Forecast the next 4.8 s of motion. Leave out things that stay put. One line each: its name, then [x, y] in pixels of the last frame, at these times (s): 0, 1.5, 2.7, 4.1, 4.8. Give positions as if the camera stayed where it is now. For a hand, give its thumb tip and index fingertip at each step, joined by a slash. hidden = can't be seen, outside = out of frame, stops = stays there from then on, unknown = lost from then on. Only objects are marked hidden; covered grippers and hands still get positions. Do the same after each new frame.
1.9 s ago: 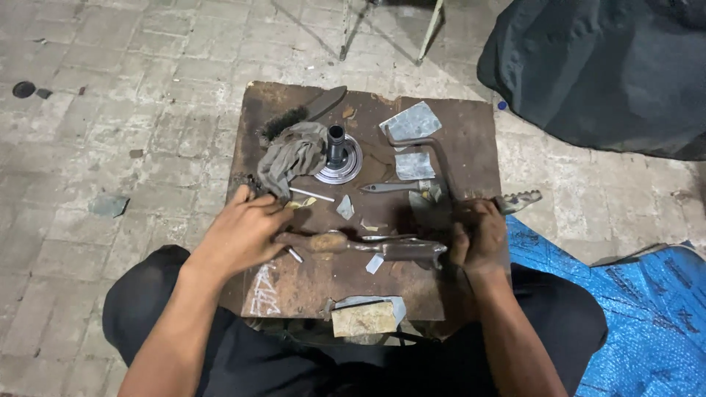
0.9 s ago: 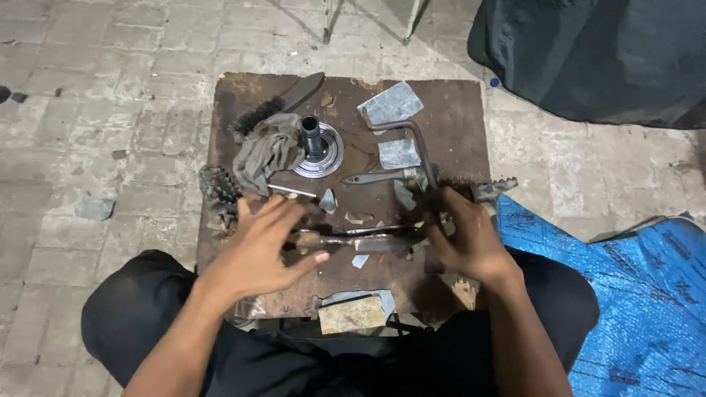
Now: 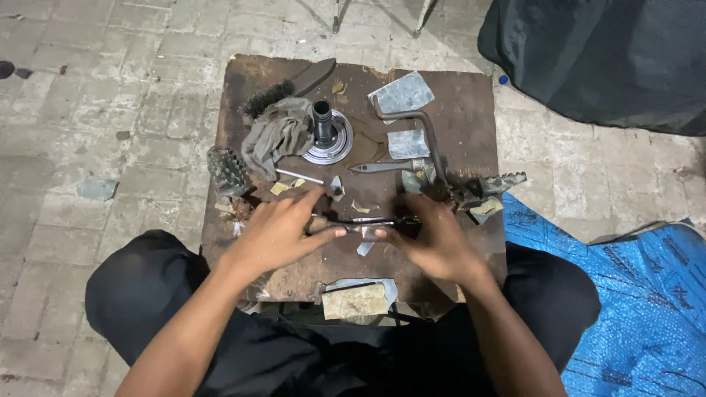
left hand: [339, 229]/[322, 190] [334, 242]/[314, 212] stops
right hand: [381, 235]/[392, 217] [392, 242]/[395, 218] [393, 242]/[386, 208] [393, 242]/[391, 206] [387, 240]/[385, 202]

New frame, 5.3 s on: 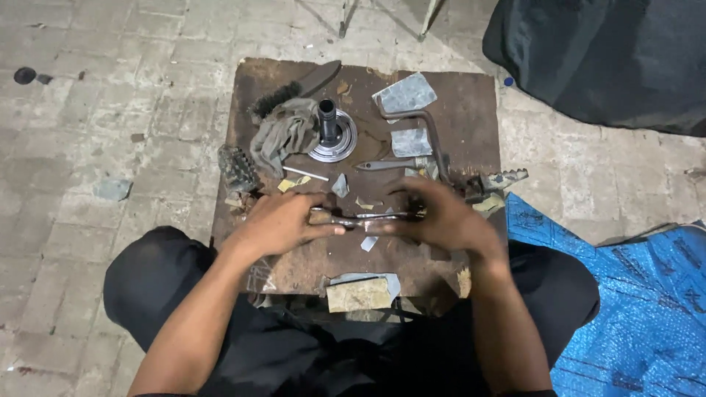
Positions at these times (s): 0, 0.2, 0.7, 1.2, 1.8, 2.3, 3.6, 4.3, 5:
right hand: [383, 235]/[378, 199] [363, 239]/[371, 195] [376, 236]/[378, 203] [394, 235]/[386, 226] [388, 235]/[377, 230] [398, 233]/[391, 220] [391, 220]/[396, 219] [420, 222]/[412, 219] [389, 223]/[390, 214]

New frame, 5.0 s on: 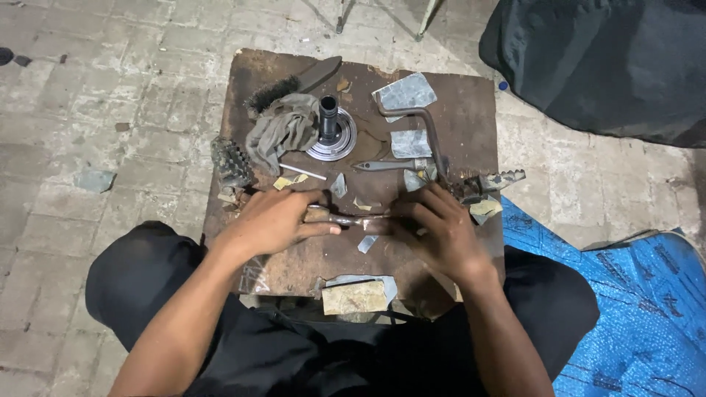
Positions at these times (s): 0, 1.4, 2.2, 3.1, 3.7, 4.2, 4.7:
right hand: [389, 223]/[391, 215] [384, 220]/[389, 213] [369, 222]/[378, 215] [368, 224]/[381, 217] [366, 223]/[374, 220] [368, 220]/[369, 224] [369, 222]/[367, 225]

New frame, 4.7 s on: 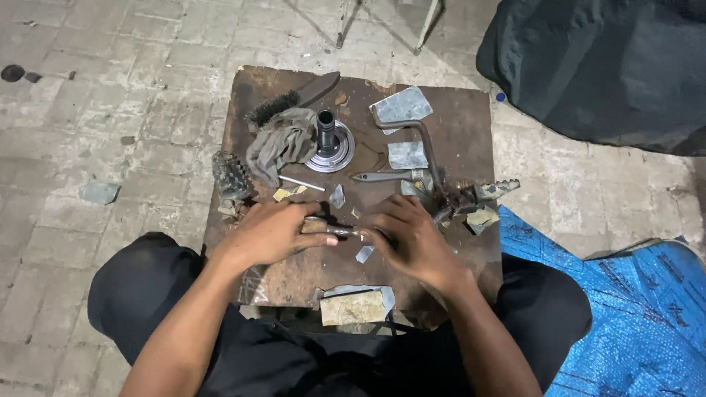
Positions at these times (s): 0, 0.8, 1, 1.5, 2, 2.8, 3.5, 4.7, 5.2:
right hand: [367, 229]/[366, 232] [369, 230]/[363, 230] [373, 230]/[372, 230] [373, 230]/[372, 230] [376, 230]/[378, 230] [367, 225]/[375, 228] [379, 232]/[379, 226] [369, 233]/[364, 234] [374, 229]/[363, 235]

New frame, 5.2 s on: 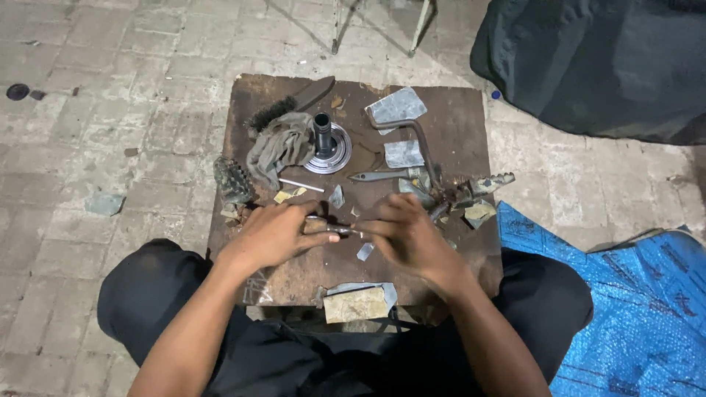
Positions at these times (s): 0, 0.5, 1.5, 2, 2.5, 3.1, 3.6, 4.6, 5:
right hand: [371, 227]/[361, 234] [377, 227]/[360, 233] [381, 244]/[380, 240] [381, 237]/[385, 238] [371, 238]/[374, 225] [374, 237]/[374, 230] [381, 236]/[377, 223] [381, 237]/[382, 224] [386, 240]/[380, 230]

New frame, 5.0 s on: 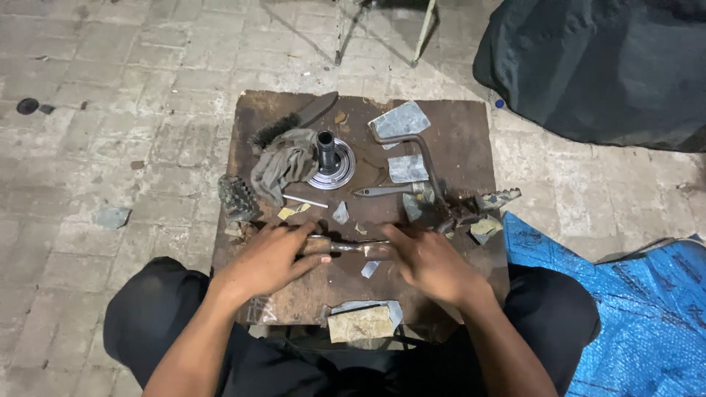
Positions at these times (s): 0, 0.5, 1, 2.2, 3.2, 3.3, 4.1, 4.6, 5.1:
left hand: [320, 261]/[312, 231] [329, 254]/[315, 230] [327, 253]/[312, 230] [366, 251]/[357, 255] [364, 250]/[361, 249] [368, 247]/[363, 251] [367, 247]/[360, 249] [370, 243]/[363, 239] [367, 246]/[365, 238]
right hand: [390, 253]/[383, 242] [377, 253]/[376, 242] [388, 252]/[374, 237] [377, 249]/[381, 257] [397, 268]/[374, 239] [393, 270]/[373, 240] [390, 271]/[383, 255] [382, 271]/[382, 253] [381, 267]/[382, 253]

